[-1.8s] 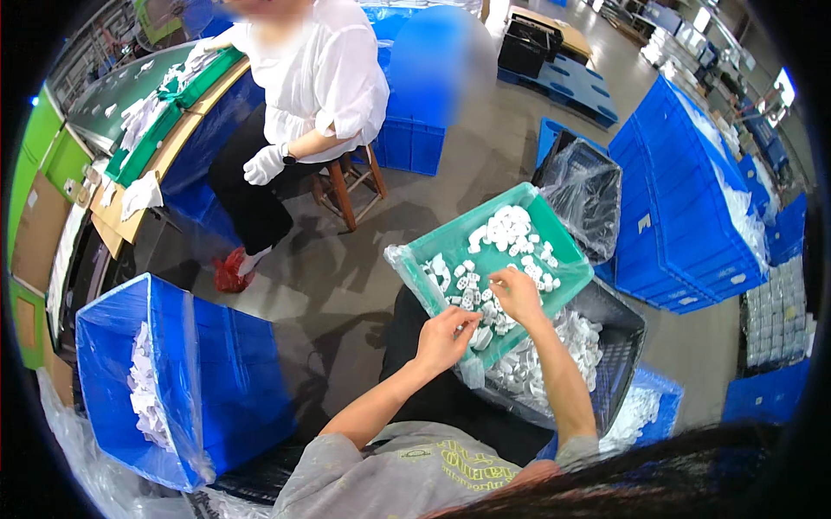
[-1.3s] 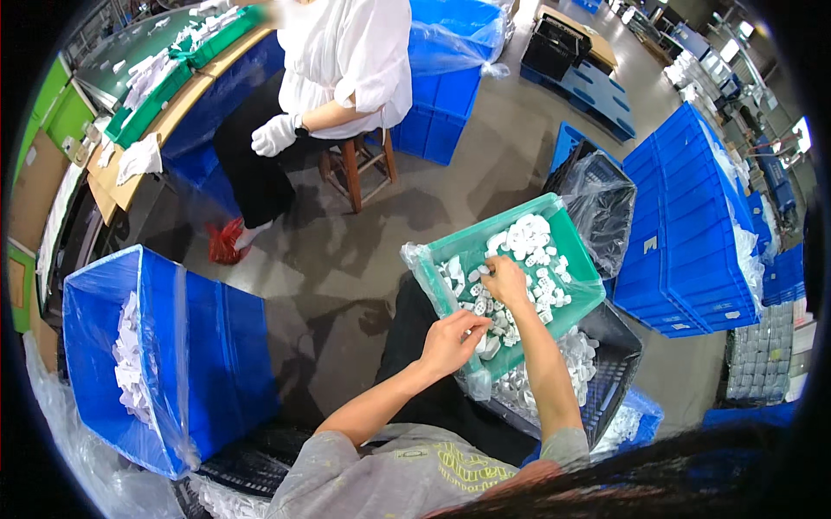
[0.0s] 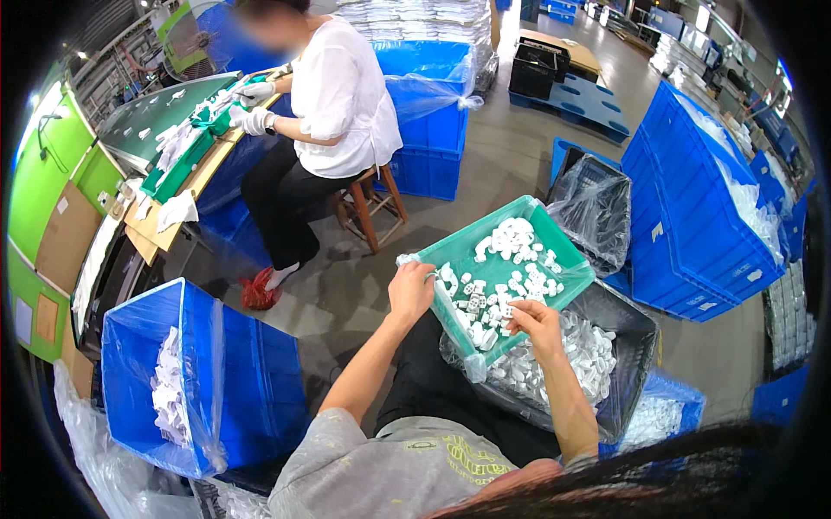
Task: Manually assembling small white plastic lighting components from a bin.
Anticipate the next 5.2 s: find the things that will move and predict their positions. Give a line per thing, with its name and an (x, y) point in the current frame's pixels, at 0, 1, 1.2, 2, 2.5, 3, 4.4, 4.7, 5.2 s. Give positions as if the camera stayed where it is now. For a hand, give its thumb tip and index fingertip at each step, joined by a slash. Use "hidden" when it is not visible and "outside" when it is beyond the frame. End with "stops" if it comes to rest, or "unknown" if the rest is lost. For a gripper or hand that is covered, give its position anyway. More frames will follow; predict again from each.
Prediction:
white tapered plastic housing: (430, 274) (484, 290) (487, 297) (493, 290) (507, 303) (501, 309) hidden hidden hidden
left hand: (433, 276)/(432, 269) (482, 295)/(486, 289) (484, 302)/(488, 296) (492, 293)/(495, 285) (499, 308)/(504, 296) (495, 314)/(501, 306) (470, 303)/(471, 295) (416, 291)/(416, 281) (437, 303)/(439, 292)
right hand: (513, 311)/(509, 306) (532, 310)/(529, 300) (528, 313)/(526, 302) (518, 303)/(520, 295) (520, 310)/(523, 305) (510, 316)/(520, 299) (573, 359)/(573, 354) (484, 303)/(483, 297) (455, 289)/(446, 284)

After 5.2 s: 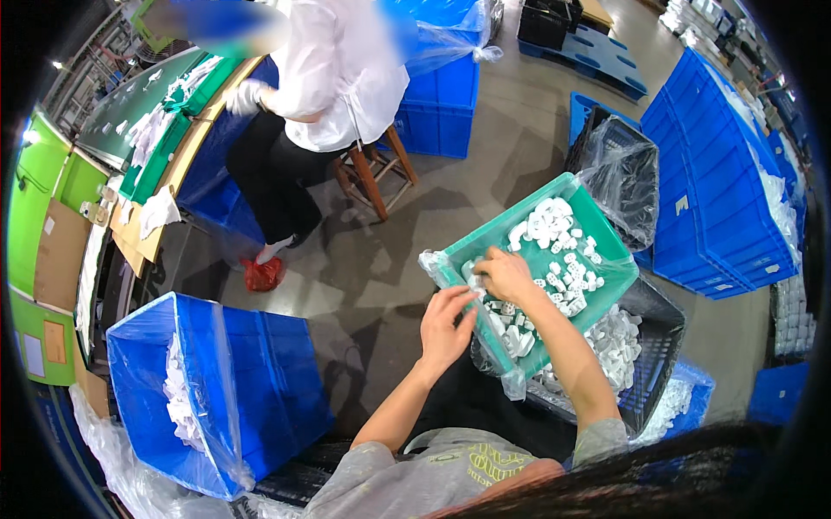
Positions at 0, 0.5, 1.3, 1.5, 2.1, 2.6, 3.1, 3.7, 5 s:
white tapered plastic housing: hidden hidden (527, 312) (534, 315) (521, 310) (521, 319) (506, 320) (528, 311) (543, 323)
small white oval plastic insert: hidden hidden hidden hidden hidden hidden (489, 257) (557, 312) (558, 325)
left hand: (471, 308)/(474, 295) (473, 311)/(475, 301) (520, 326)/(520, 303) (520, 329)/(520, 313) (503, 312)/(510, 300) (510, 317)/(514, 307) (496, 321)/(499, 311) (524, 313)/(525, 305) (537, 325)/(540, 315)
right hand: (486, 281)/(475, 275) (493, 272)/(493, 258) (537, 328)/(535, 320) (546, 323)/(547, 314) (561, 316)/(566, 300) (537, 315)/(533, 305) (488, 263)/(490, 249) (550, 322)/(558, 303) (562, 331)/(566, 320)

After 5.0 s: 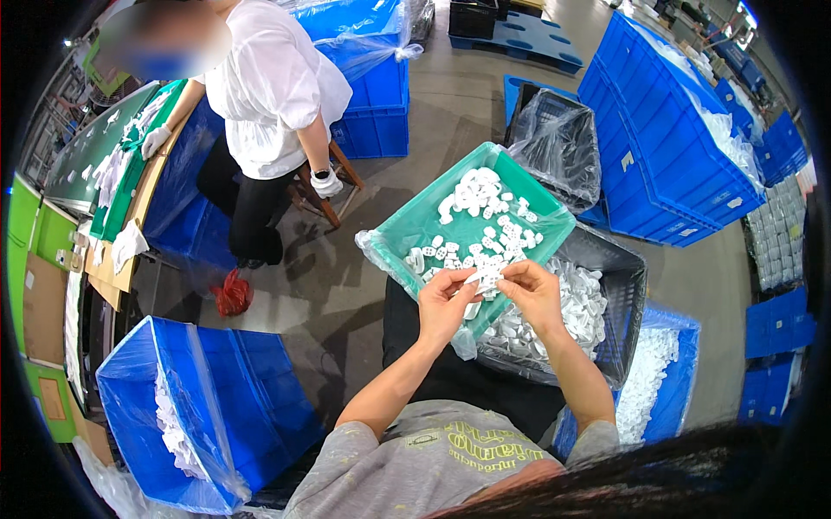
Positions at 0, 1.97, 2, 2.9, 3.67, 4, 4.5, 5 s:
white tapered plastic housing: (478, 279) (479, 277) (479, 275) (488, 273) (486, 270) (488, 273) (474, 262) (486, 270)
left hand: (472, 282)/(474, 272) (475, 282)/(479, 270) (475, 282)/(479, 270) (479, 279)/(483, 270) (480, 278)/(479, 268) (482, 277)/(483, 270) (461, 265)/(462, 260) (476, 275)/(480, 267)

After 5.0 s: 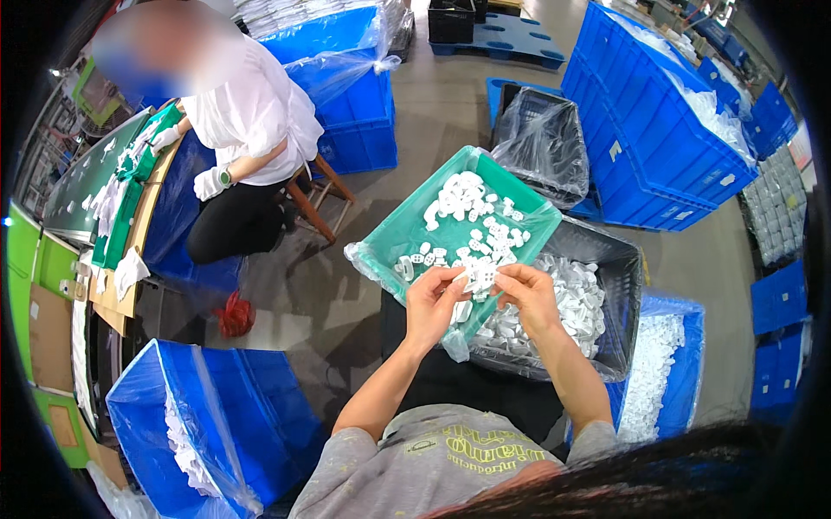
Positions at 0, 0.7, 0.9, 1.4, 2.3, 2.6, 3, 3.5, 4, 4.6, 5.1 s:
white tapered plastic housing: (471, 274) (478, 277) (477, 276) (486, 306) (535, 309) hidden hidden hidden hidden hidden hidden
small white oval plastic insert: hidden hidden hidden hidden hidden hidden (433, 249) (479, 266) (481, 270) (493, 272) (496, 273)
white tapered plastic housing: hidden hidden hidden hidden hidden hidden hidden hidden (438, 250) (455, 273) (471, 278)
left hand: (462, 279)/(466, 271) (471, 286)/(473, 275) (470, 286)/(474, 274) (479, 313)/(480, 300) (508, 317)/(509, 306) (471, 298)/(470, 292) (441, 295)/(440, 288) (411, 266)/(407, 258) (428, 250)/(431, 239) (451, 276)/(454, 264) (459, 280)/(462, 270)
right hand: (498, 277)/(495, 275) (487, 286)/(487, 284) (486, 282)/(488, 281) (492, 310)/(489, 298) (539, 315)/(540, 307) (508, 280)/(508, 271) (431, 251)/(434, 241) (488, 259)/(480, 255) (491, 268)/(482, 259) (498, 276)/(494, 264) (506, 276)/(503, 265)

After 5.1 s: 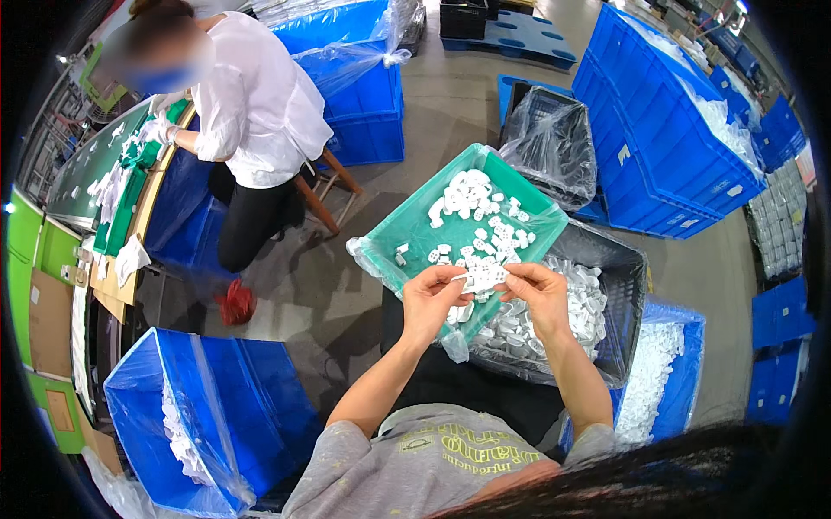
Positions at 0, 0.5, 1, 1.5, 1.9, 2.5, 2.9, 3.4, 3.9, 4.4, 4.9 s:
small white oval plastic insert: (499, 275) (505, 275) (487, 283) (481, 272) hidden hidden hidden hidden hidden hidden hidden
white tapered plastic housing: (473, 279) (470, 282) (475, 285) (474, 274) (484, 288) (505, 298) hidden hidden hidden hidden hidden
small white oval plastic insert: hidden hidden hidden hidden hidden hidden hidden (457, 247) (492, 260) (484, 276) (484, 281)
left hand: (461, 281)/(464, 270) (461, 282)/(462, 275) (468, 286)/(469, 276) (467, 284)/(469, 274) (476, 294)/(476, 284) (484, 302)/(487, 292) (421, 270)/(421, 263) (434, 296)/(430, 288) (440, 293)/(444, 269) (439, 289)/(439, 282) (456, 286)/(460, 273)
right hand: (509, 278)/(506, 267) (508, 284)/(505, 269) (496, 285)/(496, 282) (482, 278)/(487, 277) (490, 293)/(487, 283) (515, 304)/(513, 294) (493, 283)/(491, 270) (457, 251)/(454, 241) (490, 267)/(490, 255) (487, 283)/(486, 273) (484, 295)/(483, 274)

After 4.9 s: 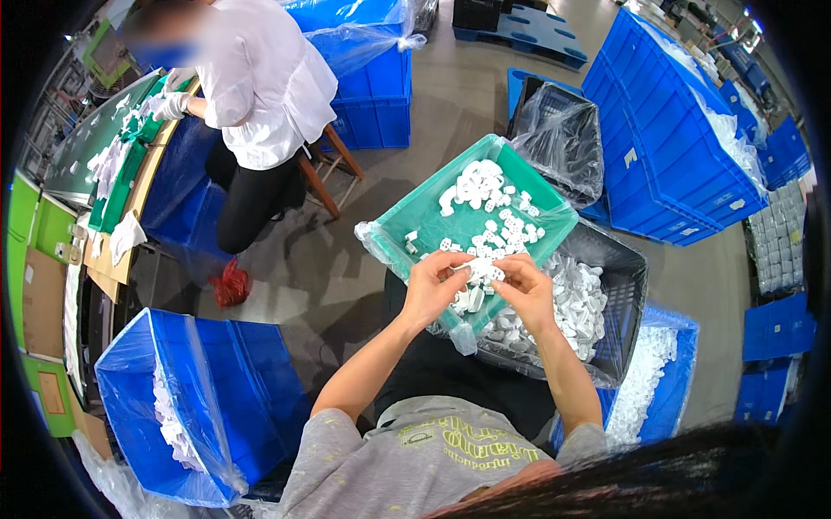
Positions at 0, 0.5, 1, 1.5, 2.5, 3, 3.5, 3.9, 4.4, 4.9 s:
white tapered plastic housing: (473, 266) (468, 269) (470, 274) (475, 281) (486, 291) (483, 279) (486, 276) (488, 289) (495, 273) (500, 285)
left hand: (466, 276)/(471, 263) (457, 275)/(463, 263) (462, 280)/(466, 269) (468, 283)/(473, 273) (474, 289)/(474, 288) (475, 287)/(477, 276) (479, 289)/(482, 278) (481, 296)/(483, 285) (487, 286)/(492, 274) (494, 279)/(496, 273)
right hand: (495, 286)/(495, 265) (490, 287)/(490, 265) (492, 284)/(492, 264) (497, 286)/(496, 274) (501, 285)/(504, 279) (501, 287)/(504, 283) (496, 284)/(500, 283) (492, 298)/(488, 281) (509, 277)/(516, 266) (506, 284)/(513, 286)

